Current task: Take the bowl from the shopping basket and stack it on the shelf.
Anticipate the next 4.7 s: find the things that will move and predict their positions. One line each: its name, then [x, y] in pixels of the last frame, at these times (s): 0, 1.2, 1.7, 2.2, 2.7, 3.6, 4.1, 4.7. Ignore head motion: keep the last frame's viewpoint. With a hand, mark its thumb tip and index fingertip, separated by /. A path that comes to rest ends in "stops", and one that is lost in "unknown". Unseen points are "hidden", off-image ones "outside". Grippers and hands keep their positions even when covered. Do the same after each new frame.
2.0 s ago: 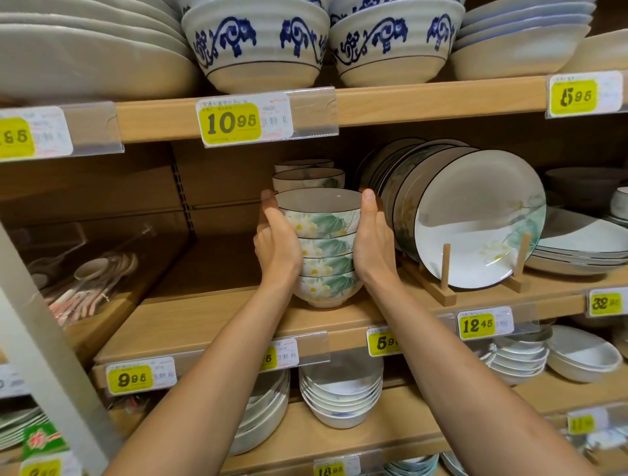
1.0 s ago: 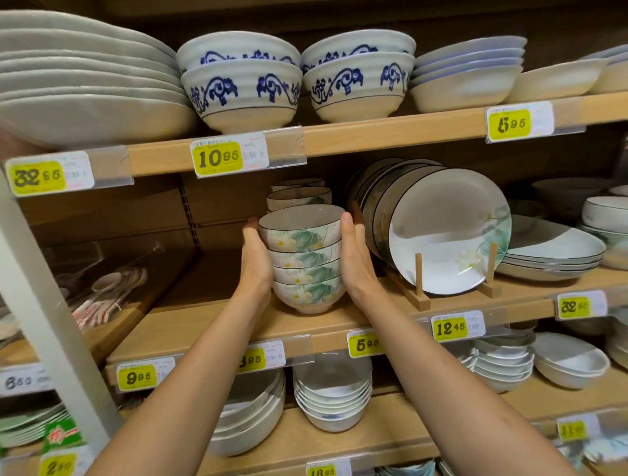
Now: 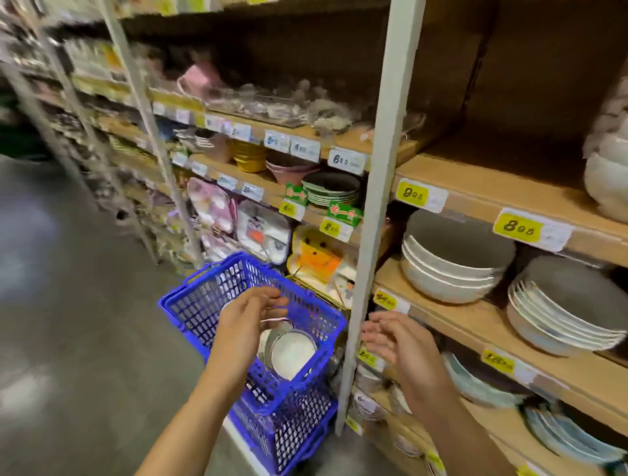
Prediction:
white bowl with green floral pattern: [292, 354] [283, 343] [288, 350] [284, 359] [289, 354] [267, 245] [261, 213] [349, 310]
left hand: [262, 300]/[282, 296] [239, 303]/[242, 310] [266, 318]/[262, 329] [253, 329]/[256, 333] [251, 330]/[252, 337] [244, 230]/[253, 228] [227, 178]/[239, 179] [299, 234]/[333, 231]
right hand: [382, 325]/[367, 320] [292, 328]/[287, 330] [303, 344]/[312, 344] [307, 359]/[318, 346] [300, 353]/[310, 354] [286, 238]/[273, 241] [267, 203]/[276, 186] [342, 320]/[373, 279]

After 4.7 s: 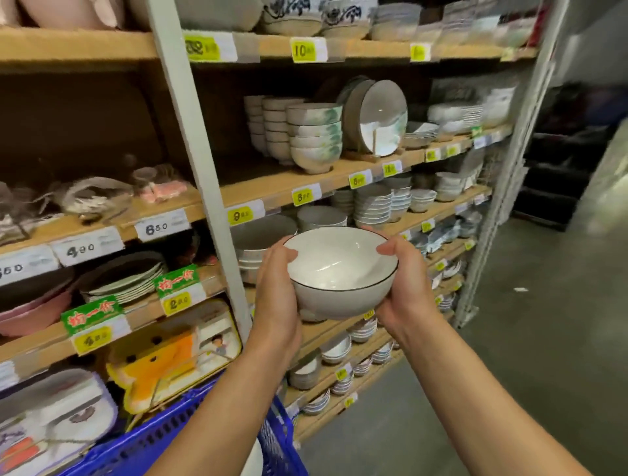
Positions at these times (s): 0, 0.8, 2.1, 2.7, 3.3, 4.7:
white bowl with green floral pattern: [341, 271] [424, 194] [378, 156] [388, 148] [382, 104] [319, 97]
left hand: [291, 253]/[302, 235] [404, 180]/[397, 165] [355, 145]/[360, 140] [359, 139]/[375, 133] [395, 98]/[364, 90] [322, 91]/[307, 91]
right hand: [375, 251]/[355, 229] [448, 181]/[432, 167] [390, 134]/[365, 133] [415, 125]/[386, 128] [408, 85]/[373, 91] [336, 89]/[324, 103]

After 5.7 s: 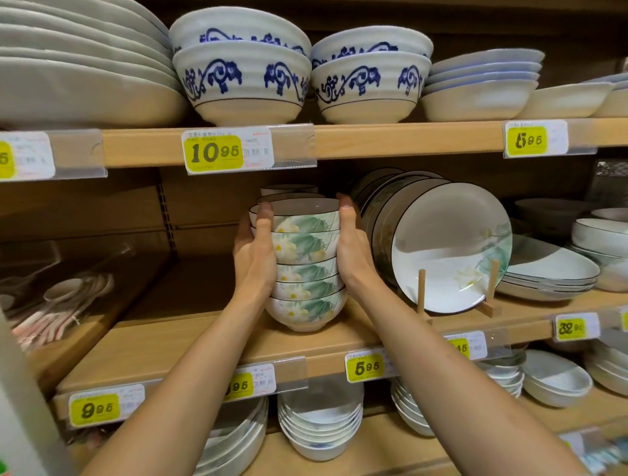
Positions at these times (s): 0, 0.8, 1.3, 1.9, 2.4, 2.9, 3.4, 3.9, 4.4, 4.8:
left hand: [261, 205]/[267, 213] [253, 209]/[264, 217] [256, 211]/[269, 220] [269, 223]/[286, 232] [276, 228]/[277, 237] [269, 230]/[275, 237] [267, 229]/[273, 236] [272, 229]/[281, 233] [210, 268]/[249, 264] [200, 327]/[227, 319]
right hand: [341, 202]/[306, 229] [341, 205]/[305, 236] [343, 208]/[308, 240] [341, 208]/[308, 232] [340, 203]/[302, 229] [343, 219]/[313, 245] [343, 220]/[316, 248] [352, 219]/[332, 232] [365, 279]/[346, 275] [377, 324]/[353, 324]

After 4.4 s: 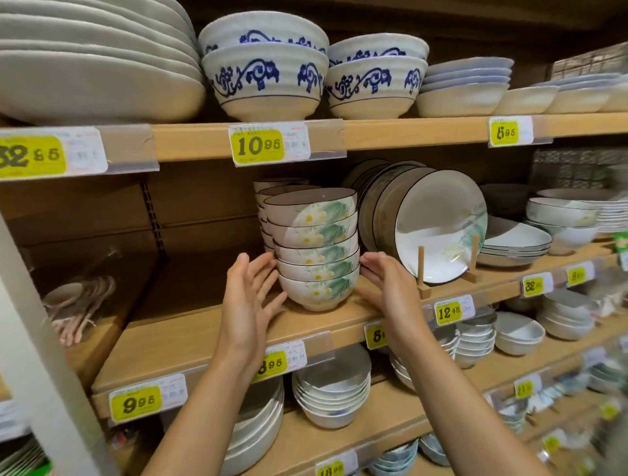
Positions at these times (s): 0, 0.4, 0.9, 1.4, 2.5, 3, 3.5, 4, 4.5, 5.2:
left hand: [247, 255]/[271, 252] [246, 309]/[267, 301] outside unknown
right hand: [377, 257]/[361, 255] [396, 294]/[375, 296] [347, 439]/[328, 451] outside outside outside outside outside outside outside

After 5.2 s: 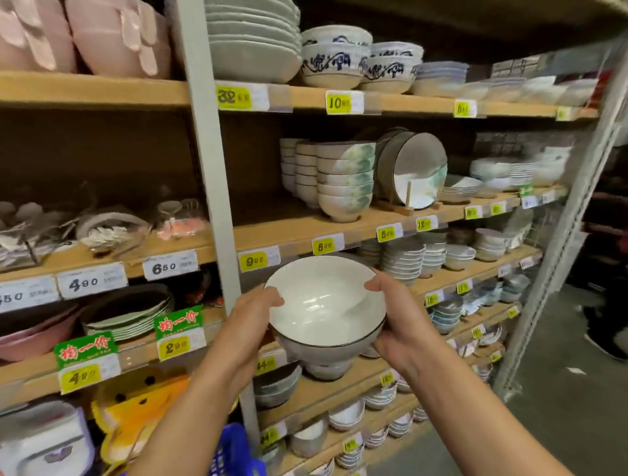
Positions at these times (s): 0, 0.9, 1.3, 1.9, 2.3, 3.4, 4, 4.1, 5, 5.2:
white bowl with green floral pattern: [325, 308] [302, 215] [286, 216] [277, 217] [277, 218] [276, 214] [277, 212] [277, 211] [270, 210] [264, 207]
left hand: [280, 302]/[295, 290] [278, 203]/[276, 192] [263, 204]/[264, 196] [258, 204]/[262, 199] [254, 198]/[257, 198] [258, 202]/[259, 201] [266, 200]/[257, 201] [266, 201]/[254, 203] [267, 204]/[245, 204] [259, 201]/[239, 201]
right hand: [362, 290]/[347, 271] [325, 195]/[316, 194] [307, 199]/[298, 196] [301, 197]/[306, 185] [304, 200]/[305, 188] [300, 198]/[293, 196] [297, 196]/[293, 194] [297, 195]/[292, 194] [300, 189]/[290, 197] [292, 186]/[283, 192]

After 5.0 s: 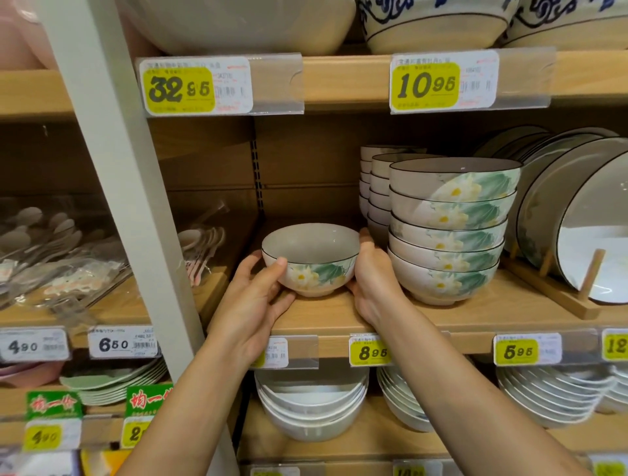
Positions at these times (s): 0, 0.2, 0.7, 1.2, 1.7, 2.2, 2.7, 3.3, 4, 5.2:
white bowl with green floral pattern: [311, 258] [307, 250] [310, 227] [313, 212] [311, 208] [309, 210] [315, 210] [315, 210] [315, 210] hidden
left hand: [285, 262]/[268, 250] [285, 251]/[266, 242] [292, 225]/[284, 225] [295, 206]/[285, 211] [291, 201]/[279, 207] [283, 208]/[278, 214] [291, 265]/[290, 257] outside outside outside
right hand: [361, 232]/[348, 239] [352, 225]/[341, 230] [348, 206]/[341, 214] [332, 202]/[348, 207] [330, 196]/[345, 201] [341, 200]/[344, 204] [330, 247]/[323, 261] outside outside outside

